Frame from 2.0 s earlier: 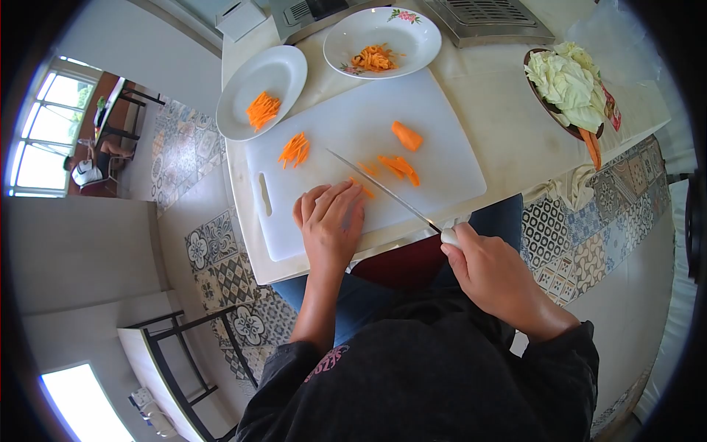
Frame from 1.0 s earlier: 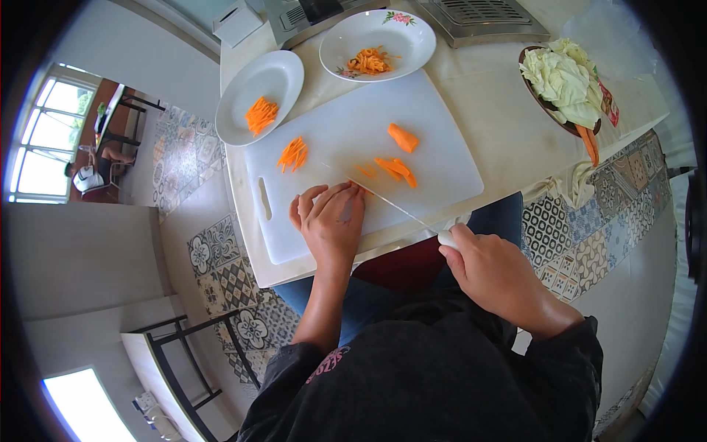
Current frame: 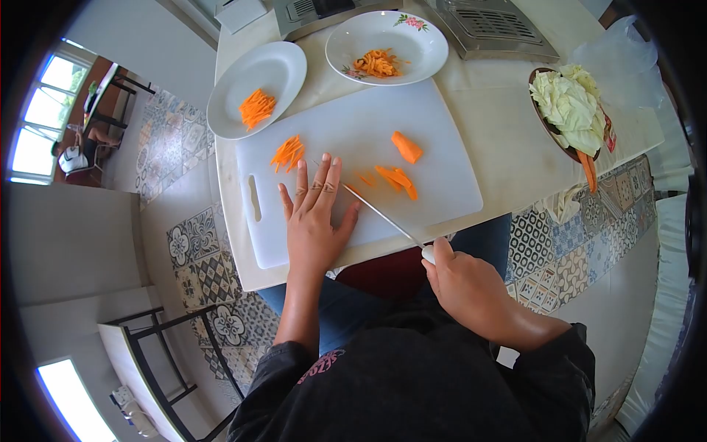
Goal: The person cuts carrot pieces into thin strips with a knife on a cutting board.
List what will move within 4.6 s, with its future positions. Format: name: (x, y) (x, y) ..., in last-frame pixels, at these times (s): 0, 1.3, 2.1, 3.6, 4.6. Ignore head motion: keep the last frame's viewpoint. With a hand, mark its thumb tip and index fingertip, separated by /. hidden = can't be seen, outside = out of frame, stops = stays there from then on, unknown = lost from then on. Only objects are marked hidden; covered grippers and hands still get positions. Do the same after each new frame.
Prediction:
kitchen knife with white handle: (398, 227) (404, 221) (450, 192) (454, 226) (391, 210)
carrot slice cut into thin strips: (363, 181) (363, 181) (363, 181) (358, 181) (298, 150)
left hand: (351, 204)/(337, 158) (342, 218)/(337, 195) (338, 196)/(350, 171) (349, 208)/(342, 193) (287, 167)/(283, 165)
right hand: (426, 263)/(444, 261) (444, 266)/(448, 239) (485, 255)/(491, 228) (503, 230)/(499, 252) (431, 216)/(431, 235)

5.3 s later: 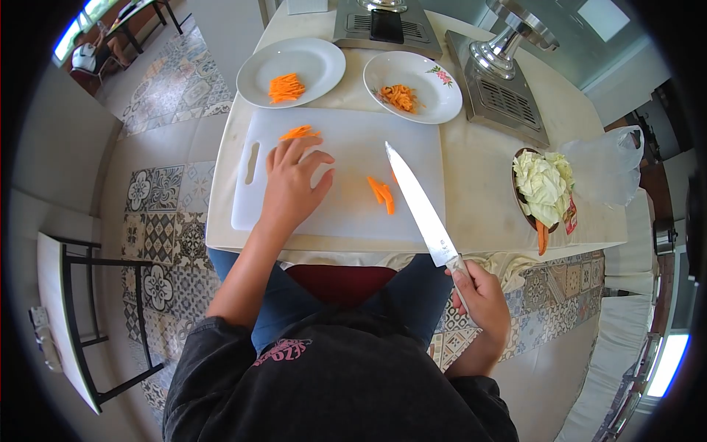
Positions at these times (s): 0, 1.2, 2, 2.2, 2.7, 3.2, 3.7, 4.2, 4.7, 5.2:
kitchen knife with white handle: (431, 230) (440, 232) (432, 260) (431, 278) (419, 265) (406, 256) (397, 243) (386, 239) (384, 243) (373, 234)
carrot slice cut into thin strips: (376, 190) (378, 190) (372, 198) (372, 198) (358, 197) (347, 201) (352, 207) stops
left hand: (326, 175)/(329, 163) (368, 187)/(367, 182) (356, 208)/(361, 195) (359, 209)/(366, 197) (355, 205)/(353, 192) (343, 212)/(341, 203) (347, 212)/(346, 206) (342, 213)/(346, 208) stops
right hand: (455, 272)/(447, 278) (460, 278)/(451, 280) (459, 309)/(460, 312) (463, 322)/(464, 328) (445, 302)/(451, 301) (437, 300)/(444, 296) (422, 291)/(429, 285) (414, 287)/(427, 280) (413, 291)/(424, 282) (409, 281)/(415, 276)

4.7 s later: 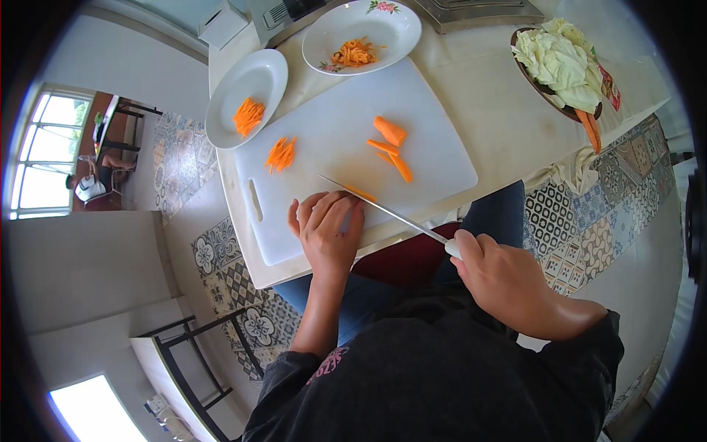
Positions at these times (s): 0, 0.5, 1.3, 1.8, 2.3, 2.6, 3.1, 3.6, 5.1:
kitchen knife with white handle: (404, 220) (392, 213) (394, 204) (388, 213) (381, 209) (380, 210) (386, 212) (388, 210) (412, 223)
carrot slice cut into thin strips: (360, 194) (361, 196) (365, 192) (362, 199) (356, 197) (356, 197) (361, 198) (364, 200) (352, 178)
left hand: (353, 207)/(351, 202) (354, 207)/(353, 202) (355, 206)/(352, 204) (351, 210)/(350, 206) (354, 208)/(351, 208) (352, 210)/(348, 211) (352, 209)/(351, 206) (351, 210)/(349, 208) (337, 187)/(333, 185)
right hand: (457, 261)/(467, 246) (453, 248)/(457, 240) (449, 234)/(460, 226) (442, 248)/(456, 241) (440, 239)/(445, 229) (442, 238)/(445, 229) (444, 243)/(456, 235) (448, 240)/(455, 231) (475, 256)/(477, 234)

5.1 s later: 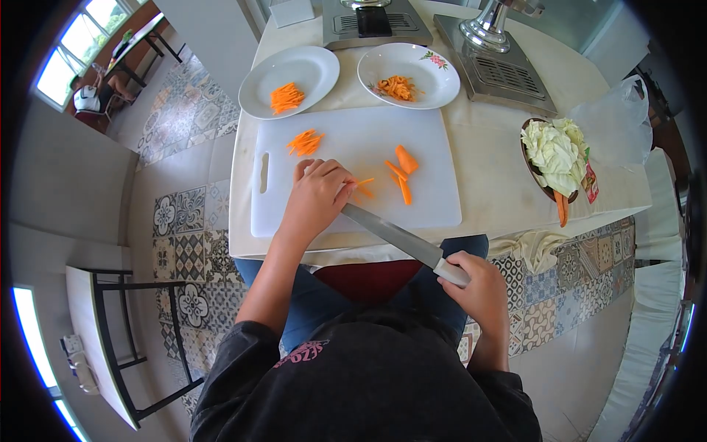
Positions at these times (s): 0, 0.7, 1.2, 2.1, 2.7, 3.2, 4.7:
kitchen knife with white handle: (400, 239) (443, 244) (438, 242) (432, 253) (428, 251) (440, 242) (410, 256)
carrot slice cut into thin strips: (362, 186) (359, 187) (363, 190) (357, 194) (359, 193) (334, 172) hidden
left hand: (350, 187)/(348, 184) (343, 187)/(343, 178) (304, 151)/(300, 151) (350, 217)/(348, 199) (349, 200)/(345, 197) (329, 179)/(324, 178) (337, 198)/(337, 195)
right hand: (444, 281)/(451, 262) (473, 287)/(473, 283) (468, 282)/(468, 279) (470, 289)/(471, 277) (465, 287)/(464, 276) (474, 284)/(471, 273) (447, 289)/(443, 282)

